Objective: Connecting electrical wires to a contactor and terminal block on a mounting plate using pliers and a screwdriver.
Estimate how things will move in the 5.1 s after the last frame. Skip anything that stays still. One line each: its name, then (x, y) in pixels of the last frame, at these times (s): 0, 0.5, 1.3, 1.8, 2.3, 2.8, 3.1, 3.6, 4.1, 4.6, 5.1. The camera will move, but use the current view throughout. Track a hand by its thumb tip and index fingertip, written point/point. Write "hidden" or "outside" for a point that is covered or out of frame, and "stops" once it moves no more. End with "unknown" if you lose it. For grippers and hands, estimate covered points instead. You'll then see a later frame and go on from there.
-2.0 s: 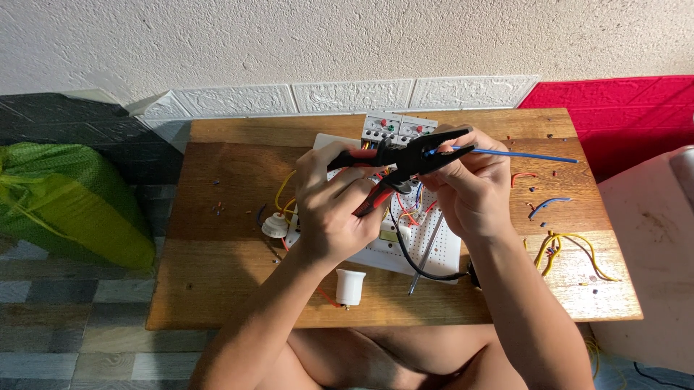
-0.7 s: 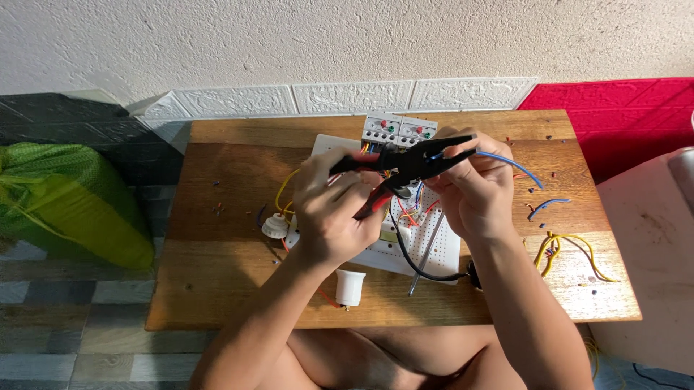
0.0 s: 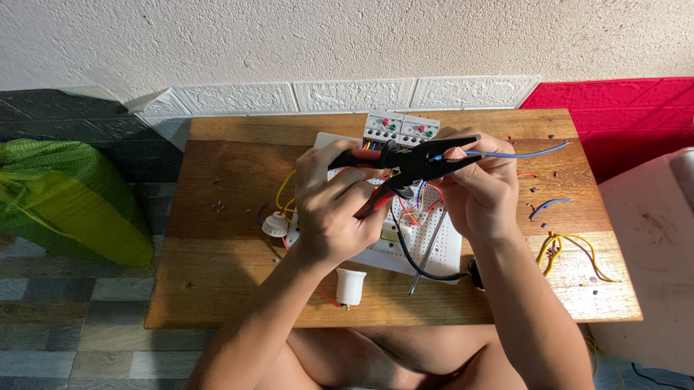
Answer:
long blue wire: (504, 155) (503, 155) (502, 148) (507, 148) (508, 144) (518, 152) (526, 147) (521, 165) (533, 157) (533, 153) (519, 153)

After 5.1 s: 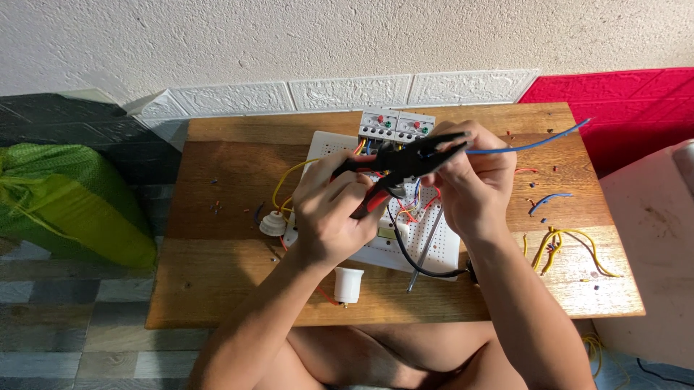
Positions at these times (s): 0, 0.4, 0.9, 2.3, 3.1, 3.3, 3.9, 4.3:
black pliers with red and black handles: (396, 166) (395, 166) (393, 166) (394, 165) (392, 164) (394, 162) (392, 160) (372, 141)
long blue wire: (510, 149) (503, 151) (491, 154) (515, 136) (525, 158) (524, 169) (534, 184) (521, 155)
left hand: (387, 178)/(373, 193) (392, 179)/(370, 192) (385, 177)/(368, 197) (396, 178)/(368, 195) (387, 175)/(371, 194) (389, 179)/(372, 195) (380, 180)/(366, 198) (379, 165)/(361, 180)
right hand: (443, 151)/(437, 158) (439, 149)/(437, 164) (434, 152)/(427, 153) (439, 147)/(436, 165) (427, 155)/(432, 157) (431, 149)/(432, 156) (453, 138)/(443, 151) (454, 127)/(441, 130)

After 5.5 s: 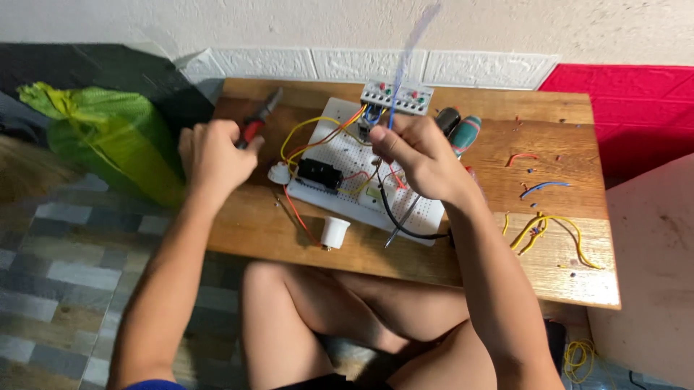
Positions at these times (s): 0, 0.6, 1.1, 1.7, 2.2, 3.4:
black pliers with red and black handles: (253, 126) (278, 132) (263, 126) stops
long blue wire: (401, 67) (366, 98) (360, 98) (353, 97) (357, 100) (362, 114)
left hand: (262, 140)/(237, 154) (273, 148)/(265, 148) (358, 138)/(361, 140) (334, 95)/(335, 98) (341, 98)/(344, 102) (349, 115)/(353, 121)
right hand: (373, 131)/(375, 158) (365, 150)/(386, 175) (372, 153)/(394, 163) (389, 98)/(384, 97) (387, 97)/(383, 100) (394, 108)/(385, 108)

